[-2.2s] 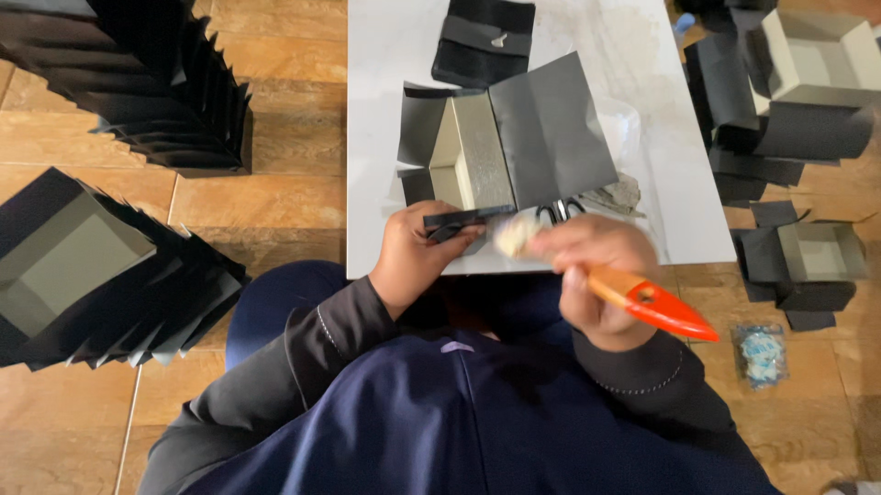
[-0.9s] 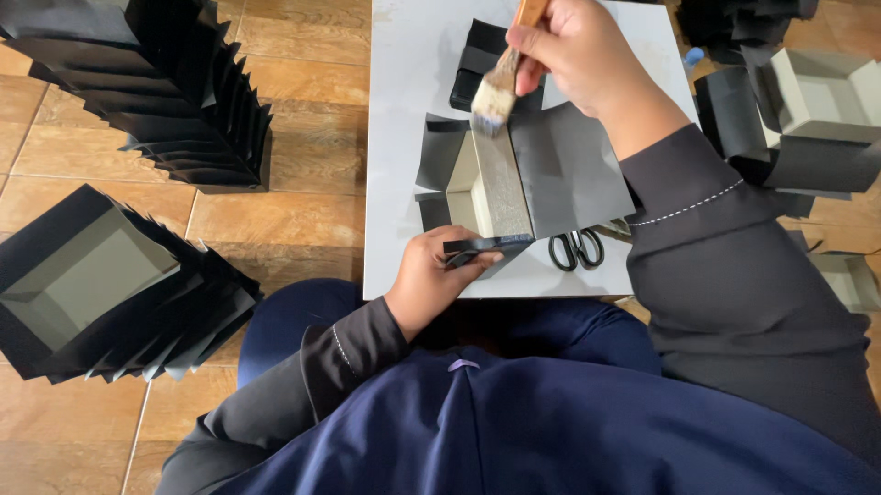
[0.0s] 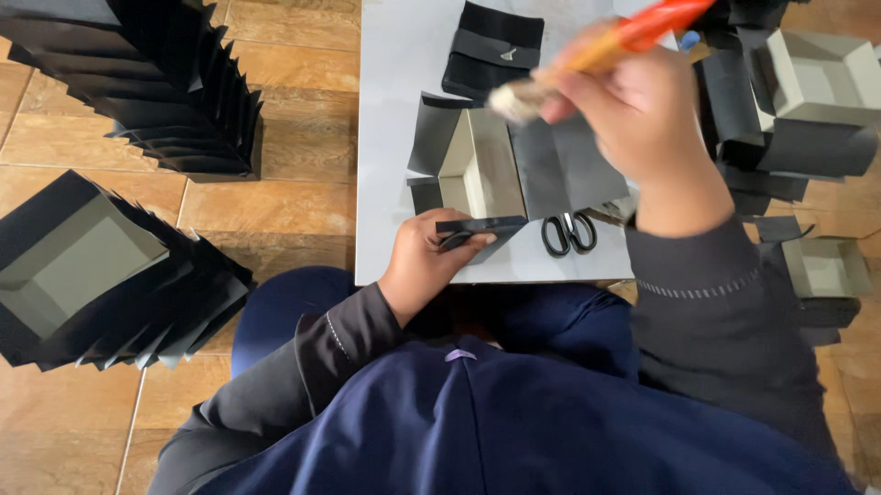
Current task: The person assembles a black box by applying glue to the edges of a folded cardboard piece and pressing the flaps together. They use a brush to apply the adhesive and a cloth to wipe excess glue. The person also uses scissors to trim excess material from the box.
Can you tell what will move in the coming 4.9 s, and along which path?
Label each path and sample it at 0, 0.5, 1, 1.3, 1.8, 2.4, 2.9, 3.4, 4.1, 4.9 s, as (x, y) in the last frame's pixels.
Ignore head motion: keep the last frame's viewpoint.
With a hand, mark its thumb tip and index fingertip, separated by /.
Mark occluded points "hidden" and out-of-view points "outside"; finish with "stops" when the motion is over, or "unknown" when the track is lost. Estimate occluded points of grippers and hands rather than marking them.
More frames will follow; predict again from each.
cardboard box with black paper flaps: (486, 165) (483, 168) (483, 168) (484, 166) (486, 167) (478, 160) (479, 160) (476, 163) (466, 154) (467, 159)
glue brush with orange handle: (599, 52) (592, 253) (581, 298) (788, 167) (625, 174) (610, 173) stops
crumpled grey cloth: (617, 210) (617, 210) (617, 210) (617, 210) (597, 205) (584, 201) (528, 240) (493, 244) (499, 176) (501, 139)
left hand: (490, 239)/(484, 241) (489, 240)/(486, 241) (486, 238)/(475, 232) (488, 238)/(476, 234) (487, 237)/(478, 234) (477, 226)/(469, 221) (477, 230)/(466, 217) (489, 233)/(476, 222) (489, 234)/(482, 212) (487, 237)/(476, 212)
right hand: (555, 67)/(550, 72) (563, 260)/(553, 238) (527, 282)/(530, 272) (818, 172)/(779, 159) (630, 171)/(618, 176) (585, 209)/(591, 209) (524, 178)/(538, 179) (503, 206)/(493, 208) (510, 177)/(501, 177) (519, 142)/(495, 146)

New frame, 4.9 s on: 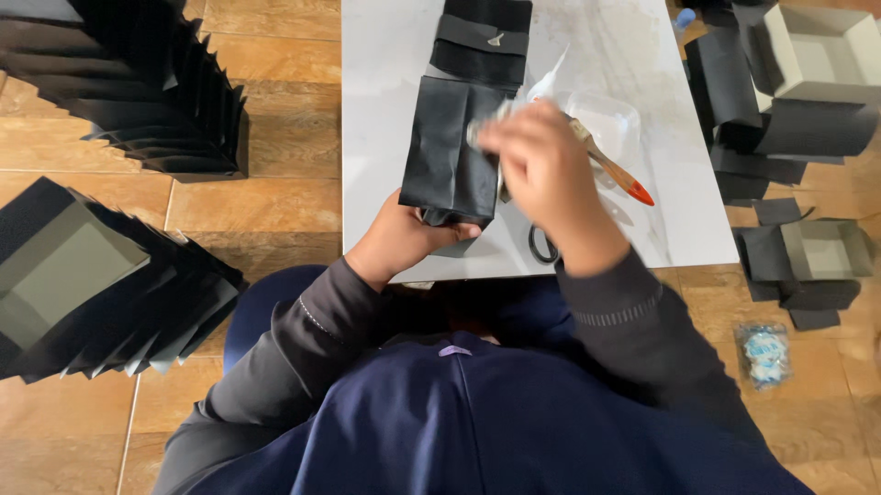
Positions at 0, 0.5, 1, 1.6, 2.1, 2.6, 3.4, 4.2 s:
crumpled grey cloth: (486, 132) (474, 182) (468, 97) (466, 204) (503, 211) (467, 179) (484, 86) (478, 204)
left hand: (477, 234)/(465, 207) (479, 236)/(466, 217) (468, 232)/(438, 238) (470, 225)/(464, 220) (469, 227)/(466, 221) (471, 231)/(468, 219) (463, 228)/(459, 226) (476, 227)/(468, 226)
right hand: (505, 134)/(479, 140) (491, 180)/(466, 185) (481, 98)/(460, 99) (477, 210)/(455, 217) (520, 225)/(493, 231) (497, 181)/(467, 182) (509, 97)/(489, 84) (485, 222)/(466, 222)

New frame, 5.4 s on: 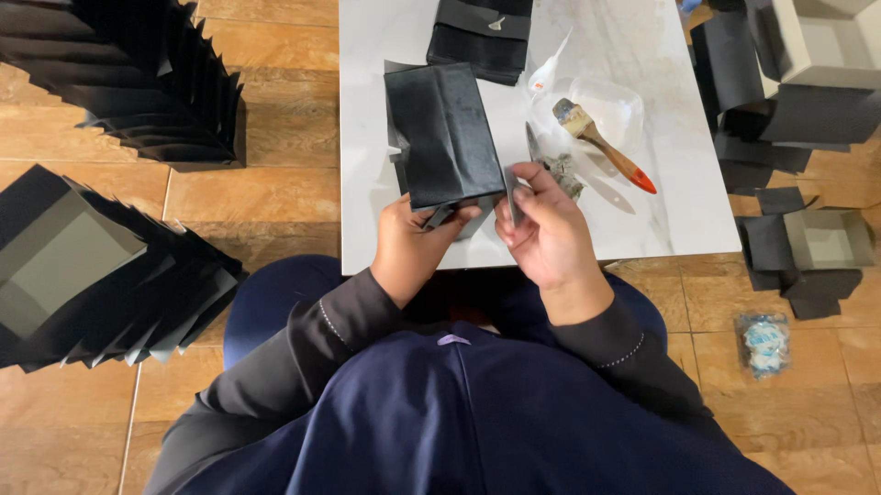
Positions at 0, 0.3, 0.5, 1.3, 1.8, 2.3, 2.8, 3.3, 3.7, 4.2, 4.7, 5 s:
cardboard box with black paper flaps: (443, 140) (443, 140) (444, 138) (444, 138) (444, 141) (447, 140) (444, 138) (444, 139) (447, 140) (444, 139) (467, 157) (464, 155)
small grey scraper card: (512, 197) (518, 196) (506, 199) (506, 192) (516, 188) (517, 194) (498, 198) (481, 210) (520, 193) (507, 199) (479, 216) (462, 216)
left hand: (474, 208)/(465, 205) (478, 207)/(468, 205) (482, 205)/(471, 205) (483, 203)/(474, 203) (481, 207)/(470, 204) (487, 207)/(474, 205) (478, 207)/(470, 207) (466, 212)/(462, 212) (475, 208)/(469, 200) (478, 208)/(470, 204) (457, 232)/(447, 237) (457, 231)/(445, 238)
right hand: (516, 193)/(515, 169) (523, 176)/(522, 168) (515, 181)/(516, 175) (520, 167)/(522, 169) (540, 164)/(538, 168) (538, 180)/(536, 187) (519, 177)/(522, 184) (492, 184)/(494, 186) (541, 178)/(539, 181) (524, 179)/(528, 175) (487, 238)/(475, 227) (466, 230)/(459, 232)

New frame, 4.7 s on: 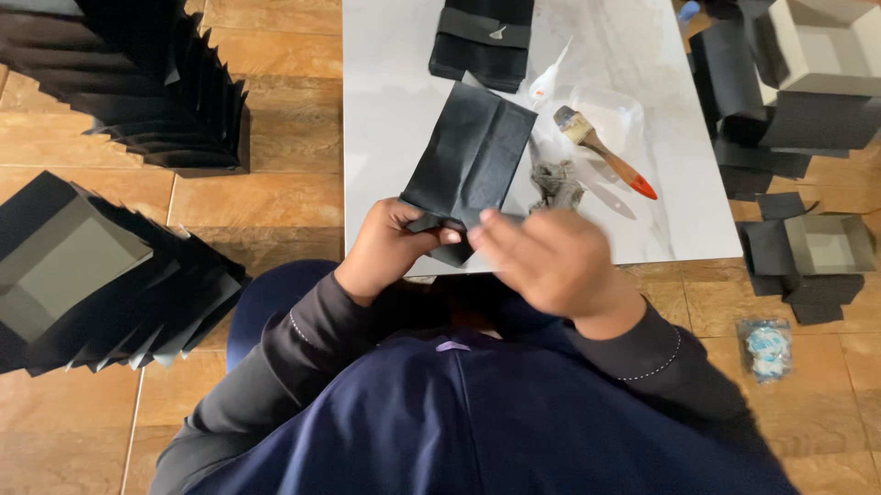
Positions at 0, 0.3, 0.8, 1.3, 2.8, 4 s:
small grey scraper card: (483, 220) (466, 220) (454, 204) (499, 183) (513, 157) (457, 199)
right hand: (491, 242)/(479, 231) (470, 234)/(463, 236) (446, 207)/(446, 208) (501, 181)/(505, 180) (514, 160)/(522, 157) (462, 211)/(463, 206)

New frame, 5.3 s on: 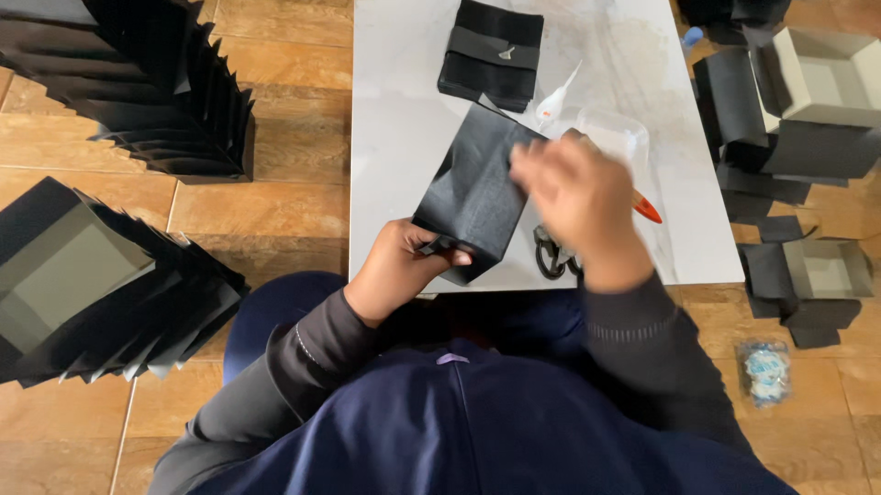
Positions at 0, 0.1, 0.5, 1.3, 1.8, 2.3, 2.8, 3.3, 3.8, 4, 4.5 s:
cardboard box with black paper flaps: (476, 187) (477, 187) (480, 185) (495, 189) (504, 217) (487, 199) (495, 194) stops
small grey scraper card: (520, 146) (520, 139) (531, 109) (531, 262) (489, 163) (542, 234) (549, 241) (542, 249) (532, 252) (521, 264) (536, 243)
left hand: (469, 261)/(467, 257) (466, 262)/(466, 256) (466, 261)/(463, 255) (426, 194)/(411, 120) (510, 303)/(449, 160) (529, 281)/(501, 195) (533, 266)/(512, 196) (528, 267)/(512, 195) (514, 268)/(510, 193) (504, 266)/(510, 197) (531, 267)/(511, 195)
right hand: (526, 159)/(515, 158) (520, 157)/(527, 159) (546, 94)/(545, 98) (550, 261)/(539, 259) (492, 158)/(472, 146) (540, 234)/(526, 222) (555, 235)/(554, 216) (550, 244)/(553, 228) (543, 251)/(543, 234) (542, 270)/(537, 252) (550, 241)/(549, 226)

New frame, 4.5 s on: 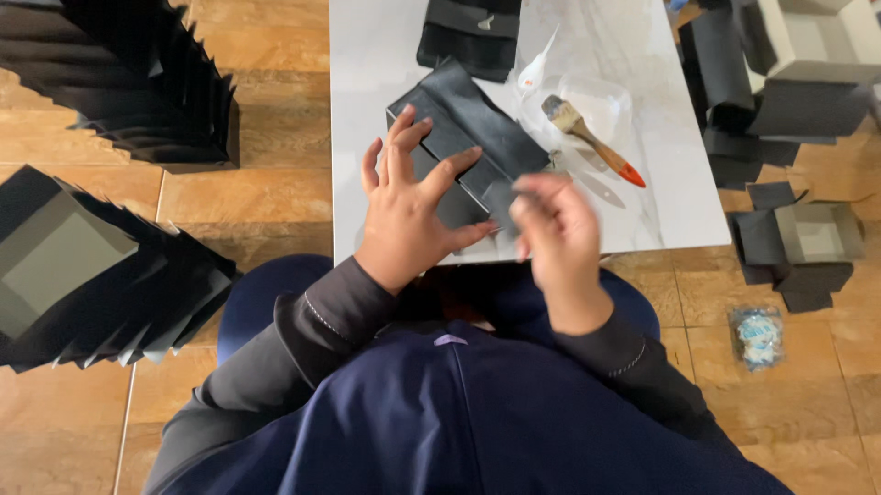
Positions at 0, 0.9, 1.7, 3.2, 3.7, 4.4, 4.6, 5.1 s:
cardboard box with black paper flaps: (463, 154) (460, 156) (391, 197) (450, 157) (460, 148) (459, 151) (458, 148) (469, 145)
glue brush with orange handle: (593, 142) (593, 142) (593, 142) (593, 142) (593, 142) (608, 159) (610, 162) (615, 167)
small grey scraper card: (507, 205) (512, 220) (497, 179) hidden hidden hidden hidden hidden
left hand: (503, 229)/(477, 155) (494, 226)/(475, 159) (376, 274)/(326, 218) (444, 222)/(440, 182) (434, 221)/(433, 183) (390, 225)/(432, 178) (399, 227)/(430, 178) (412, 209)/(446, 181)
right hand: (520, 202)/(519, 187) (512, 215)/(520, 237) (511, 207)/(501, 171) (497, 161)/(507, 177) (476, 207)/(474, 180) (467, 109)/(440, 85) (467, 91)/(440, 64) (604, 185)/(621, 151)

